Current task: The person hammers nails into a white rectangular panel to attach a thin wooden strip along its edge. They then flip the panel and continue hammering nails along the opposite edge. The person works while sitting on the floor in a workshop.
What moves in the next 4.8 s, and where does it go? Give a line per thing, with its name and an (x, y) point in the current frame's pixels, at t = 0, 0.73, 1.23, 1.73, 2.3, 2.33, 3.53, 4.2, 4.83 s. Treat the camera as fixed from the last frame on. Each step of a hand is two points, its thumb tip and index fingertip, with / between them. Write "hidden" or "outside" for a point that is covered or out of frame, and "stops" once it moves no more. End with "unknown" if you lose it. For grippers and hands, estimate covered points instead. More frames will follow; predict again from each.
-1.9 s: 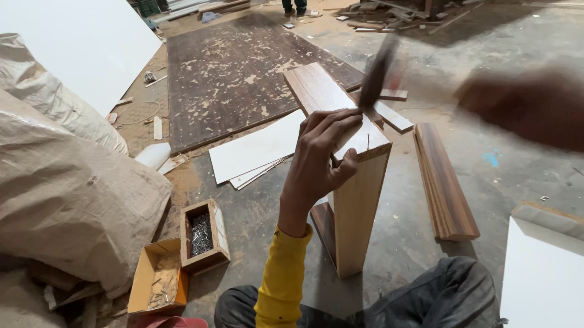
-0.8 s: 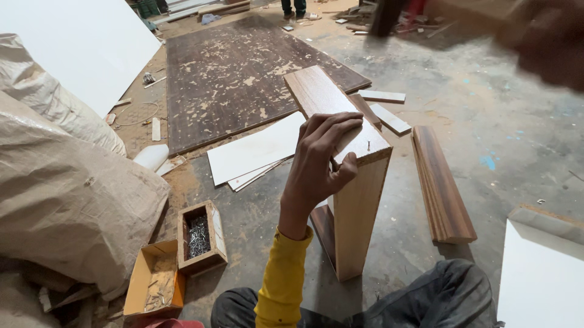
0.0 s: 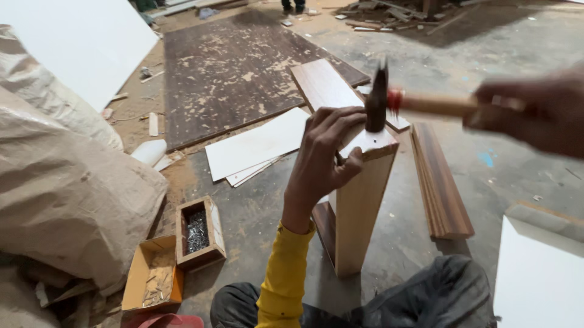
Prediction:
hammer with wooden handle: (420, 103) (438, 52) (454, 10) (426, 110) (413, 133) (411, 134) (421, 181) (507, 222) (428, 111)
white panel with wooden frame: (354, 169) (357, 170) (355, 167) (357, 168) (365, 169) (364, 171) (338, 173) (374, 180) (345, 152)
left hand: (356, 151)/(363, 117) (360, 155)/(364, 120) (361, 153)/(363, 119) (363, 153)/(366, 118) (368, 161)/(350, 124) (367, 164)/(344, 127) (245, 215)/(252, 198) (248, 237)/(247, 218) (331, 221)/(325, 224)
right hand: (451, 121)/(455, 107) (482, 67)/(483, 54) (466, 110)/(472, 94) (466, 149)/(472, 131) (441, 168)/(443, 160) (436, 169)/(437, 165) (406, 190)/(419, 191) (498, 207)/(489, 203) (403, 107)/(410, 104)

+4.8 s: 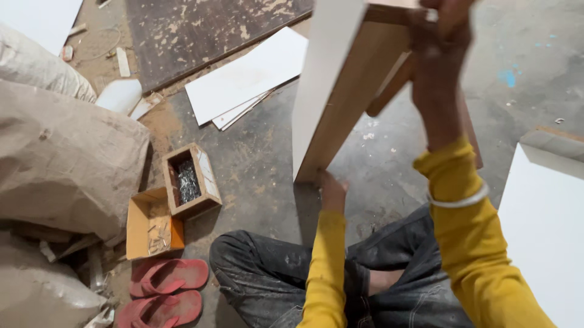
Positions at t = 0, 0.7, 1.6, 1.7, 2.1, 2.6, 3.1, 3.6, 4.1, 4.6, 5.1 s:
hammer with wooden handle: (447, 20) (304, 8) (350, 33) (349, 38) (350, 52) (349, 53) (358, 43) (352, 43) (338, 43) (335, 37) (332, 37)
white panel with wooden frame: (342, 82) (277, 74) (288, 78) (287, 80) (291, 83) (289, 78) (294, 76) (291, 81) stops
left hand: (329, 159)/(323, 162) (277, 106)/(255, 84) (197, 182)/(198, 181) (205, 190)/(205, 183) (198, 178)/(202, 182) (198, 185)/(198, 186) (193, 180)/(194, 184) (187, 127)/(182, 125) (273, 18)/(278, 12) (278, 27)/(284, 8) (284, 21)/(287, 6)
right hand: (416, 16)/(425, 10) (281, 36)/(283, 1) (323, 52)/(328, 17) (321, 56)/(325, 25) (322, 66)/(326, 35) (322, 69)/(326, 38) (329, 61)/(333, 29) (324, 59)/(329, 28) (312, 63)/(317, 27) (306, 58)/(310, 22) (306, 57)/(310, 21)

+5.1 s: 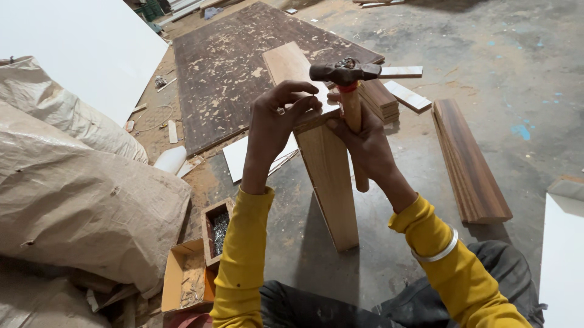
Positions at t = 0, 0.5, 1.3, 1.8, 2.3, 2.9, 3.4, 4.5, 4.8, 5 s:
hammer with wooden handle: (351, 108) (349, 107) (397, 65) (368, 49) (361, 57) (359, 68) (359, 46) (367, 4) (375, 4) (365, 61)
small metal nail: (310, 100) (309, 98) (317, 105) (323, 110) (323, 112) (326, 111) (331, 107) stops
left hand: (312, 98)/(315, 88) (302, 102)/(309, 89) (315, 102)/(314, 96) (315, 102)/(318, 97) (318, 105)/(320, 100) (318, 110)/(319, 103) (323, 108)/(324, 103) stops
right hand: (331, 123)/(333, 96) (328, 122)/(331, 96) (379, 84)/(389, 81) (383, 65)/(389, 55) (378, 68)/(387, 61) (377, 81)/(384, 68) (378, 64)/(388, 59) (382, 39)/(387, 32) (395, 36)/(401, 34) (387, 70)/(388, 60)

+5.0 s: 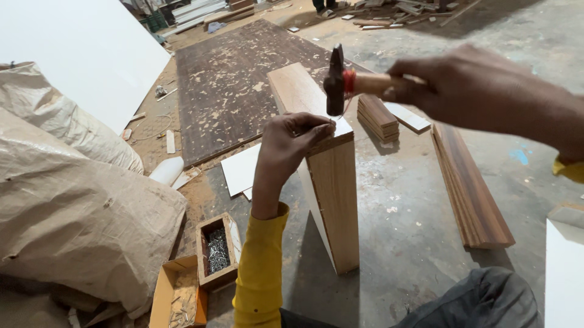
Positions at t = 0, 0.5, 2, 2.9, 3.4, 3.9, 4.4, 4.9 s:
hammer with wooden handle: (372, 84) (358, 85) (425, 36) (377, 34) (371, 78) (371, 87) (387, 43) (526, 85)
left hand: (327, 126)/(330, 120) (339, 139)/(333, 117) (313, 113)/(333, 110) (348, 93)/(341, 104) (350, 90)/(351, 97) (344, 106)/(341, 96) (350, 95)/(340, 102) (350, 95)/(342, 102)
right hand: (395, 95)/(395, 84) (398, 101)/(397, 91) (418, 70)/(422, 56) (409, 66)/(430, 73) (409, 84)/(406, 77) (409, 104)/(422, 93) (425, 74)/(434, 72) (436, 26)/(451, 37)

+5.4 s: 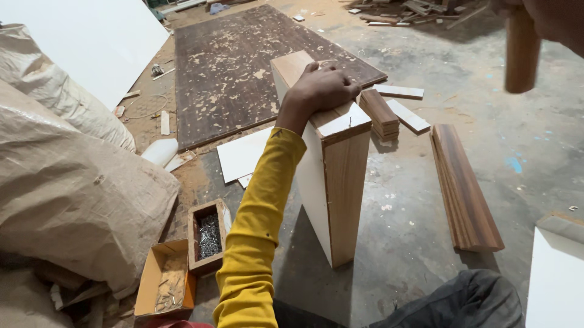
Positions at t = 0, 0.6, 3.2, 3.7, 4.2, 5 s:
hammer with wooden handle: (522, 50) (398, 68) hidden hidden hidden (236, 218)
white panel with wooden frame: (328, 157) (332, 159) hidden (345, 202) (349, 184) (335, 151)
left hand: (360, 87)/(348, 95) (362, 87)/(356, 77) unknown
right hand: (463, 13)/(468, 21) (438, 85)/(451, 76) unknown

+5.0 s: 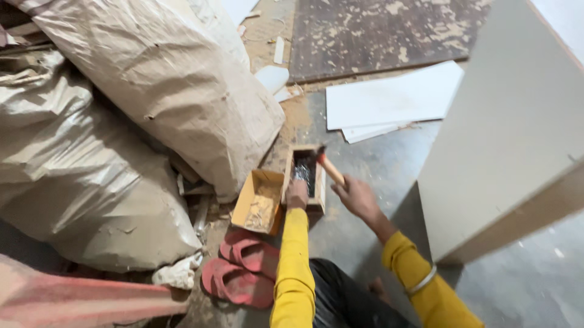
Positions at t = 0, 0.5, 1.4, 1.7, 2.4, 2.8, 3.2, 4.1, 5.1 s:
hammer with wooden handle: (330, 169) (371, 234) (452, 318) (453, 322) outside outside outside outside outside
white panel with wooden frame: (511, 141) (511, 141) (511, 141) (512, 136) (498, 130) (498, 135) (507, 135) (512, 139) (512, 140)
small metal nail: hidden hidden (582, 94) (570, 79) (541, 76) (539, 77) (553, 81) (567, 81) (564, 83)
left hand: (302, 181)/(305, 181) (301, 176)/(301, 180) (567, 81)/outside (556, 85)/(560, 74) (538, 82)/(536, 73) (532, 80)/(534, 76) (551, 81)/(551, 76) (556, 84)/(558, 80) (553, 85)/(558, 83)
right hand: (330, 182)/(339, 180) (368, 245)/(369, 247) outside outside outside outside outside outside outside

